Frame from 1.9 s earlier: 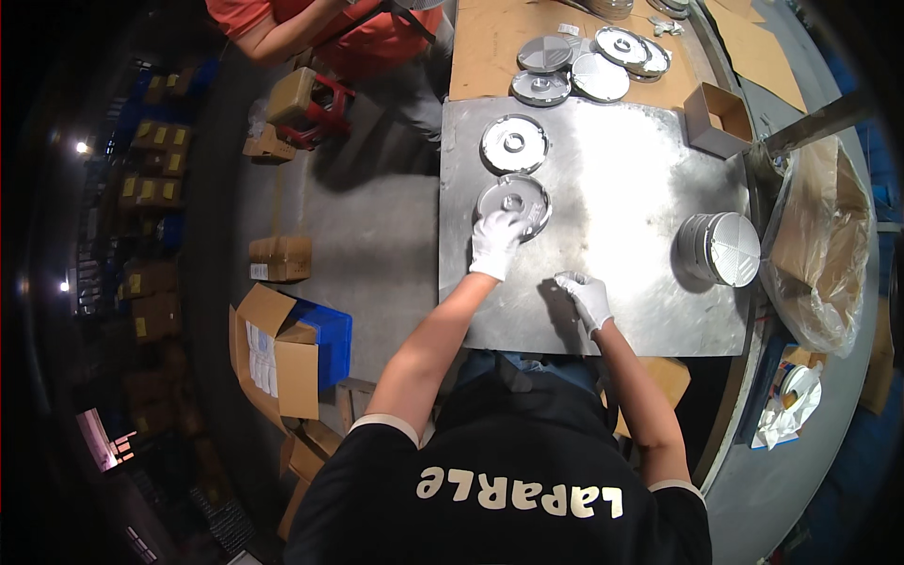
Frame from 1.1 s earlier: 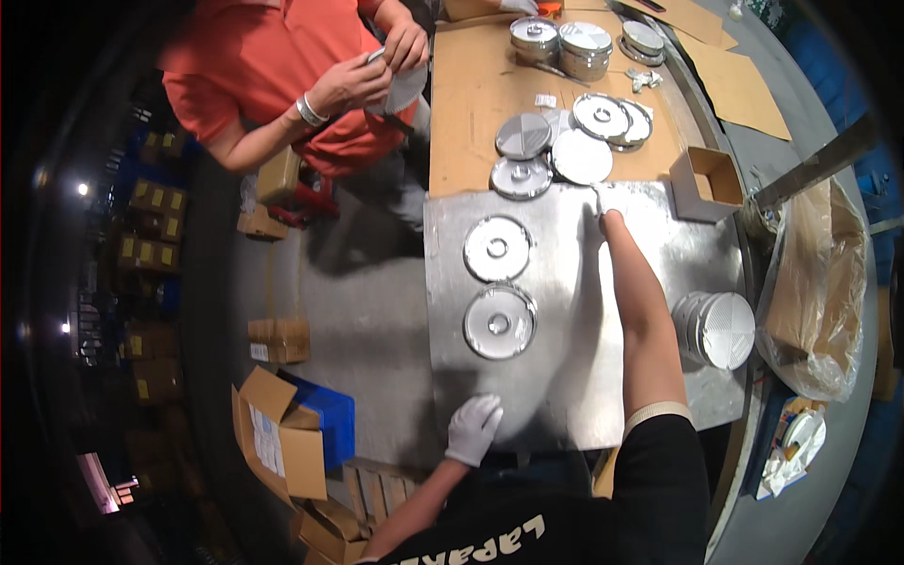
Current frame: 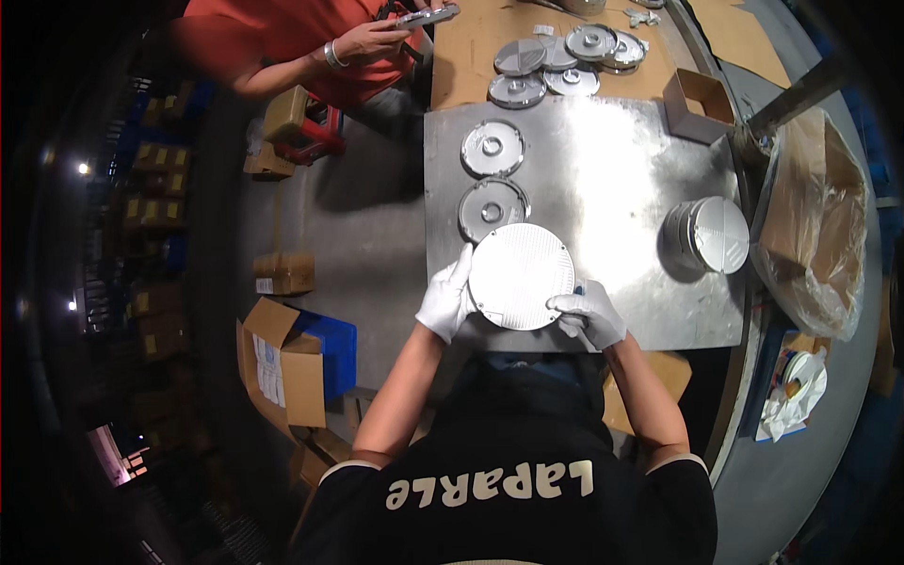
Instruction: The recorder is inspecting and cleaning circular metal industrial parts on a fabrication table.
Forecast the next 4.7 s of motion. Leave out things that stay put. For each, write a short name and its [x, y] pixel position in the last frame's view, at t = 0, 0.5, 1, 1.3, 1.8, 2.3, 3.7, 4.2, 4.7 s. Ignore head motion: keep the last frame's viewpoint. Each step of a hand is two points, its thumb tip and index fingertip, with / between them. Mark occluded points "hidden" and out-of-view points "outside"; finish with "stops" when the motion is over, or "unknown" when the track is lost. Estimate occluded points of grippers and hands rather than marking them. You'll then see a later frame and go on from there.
round silver metal disc: [521, 277] [528, 325] [528, 341] [527, 345] [526, 342] [518, 334] [504, 331] stops
small blue hand tool: [579, 290] [581, 331] [581, 336] [580, 339] [580, 345] [562, 360] [564, 350] [569, 348] [572, 346]
left hand: [488, 282]/[483, 245] [470, 278]/[493, 282] [495, 325]/[496, 309] [494, 327]/[494, 314] [491, 310]/[484, 315] [498, 320]/[507, 300] [455, 274]/[494, 267] [465, 283]/[487, 263] [463, 294]/[486, 275]
right hand: [554, 302]/[550, 294] [558, 341]/[551, 328] [554, 344]/[565, 330] [561, 355]/[558, 336] [551, 357]/[556, 332] [532, 375]/[544, 357] [554, 347]/[544, 333] [546, 335]/[546, 349] [545, 339]/[539, 348]

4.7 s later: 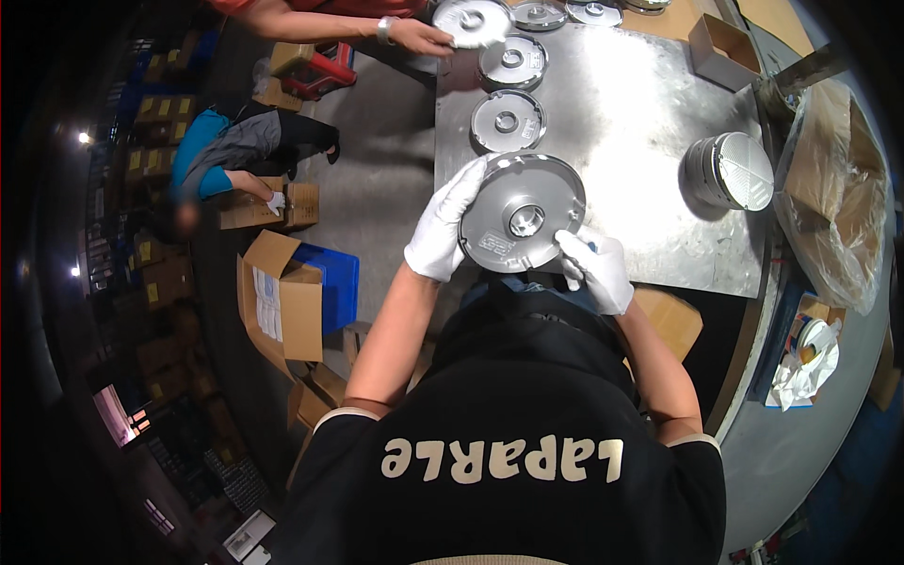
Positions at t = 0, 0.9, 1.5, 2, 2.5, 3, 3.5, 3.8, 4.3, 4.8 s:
round silver metal disc: [521, 212] [513, 172] [506, 120] stops
round silver metal disc: [593, 13] [593, 13] [593, 13] [593, 13] [592, 11] [624, 54] [613, 148] [575, 190] [559, 201] [547, 208]
small blue hand tool: [592, 247] hidden hidden hidden hidden hidden [668, 174] [634, 216] [614, 230] hidden
left hand: [473, 169]/[499, 157] [466, 178]/[481, 166] [471, 193]/[495, 195] [478, 205]/[493, 213] [471, 232]/[485, 239] [502, 195]/[517, 203] [541, 163]/[551, 163] [526, 168]/[531, 156] [521, 183]/[517, 165] [484, 189]/[506, 175]
right hand: [562, 236]/[555, 248] [547, 189]/[547, 201] [538, 123]/[551, 141] [615, 27]/[624, 34] [617, 8]/[621, 12] [647, 74]/[649, 74] [649, 172]/[648, 174] [608, 215]/[610, 216] [589, 228]/[586, 226] [621, 234]/[625, 209]

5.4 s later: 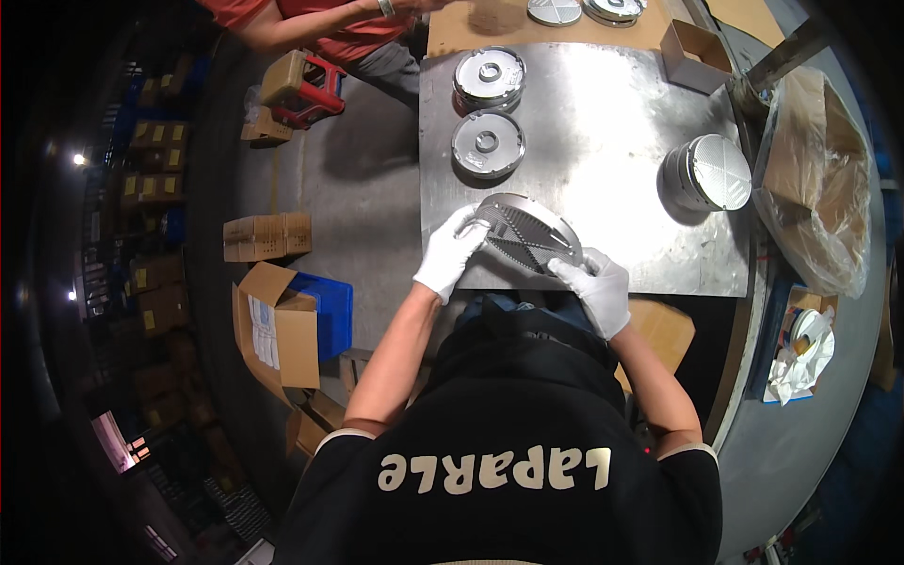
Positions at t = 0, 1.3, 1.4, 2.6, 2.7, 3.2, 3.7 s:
round silver metal disc: [527, 237] [528, 248] [531, 246] [506, 143] stops
plastic-lined cardboard box: [814, 179] [814, 179] [814, 179] [814, 179] [814, 179] [814, 173] [849, 192]
left hand: [484, 223]/[485, 207] [484, 229]/[489, 222] [489, 231]/[492, 221] [502, 178]/[501, 156] [488, 178]/[487, 157] [512, 195]/[512, 181] [492, 211]/[494, 199]
right hand: [557, 266]/[559, 264] [586, 230]/[564, 257] [589, 229]/[566, 253] [744, 414]/[760, 422] [752, 410]/[767, 422] [789, 196]/[799, 197] [844, 206]/[841, 211]

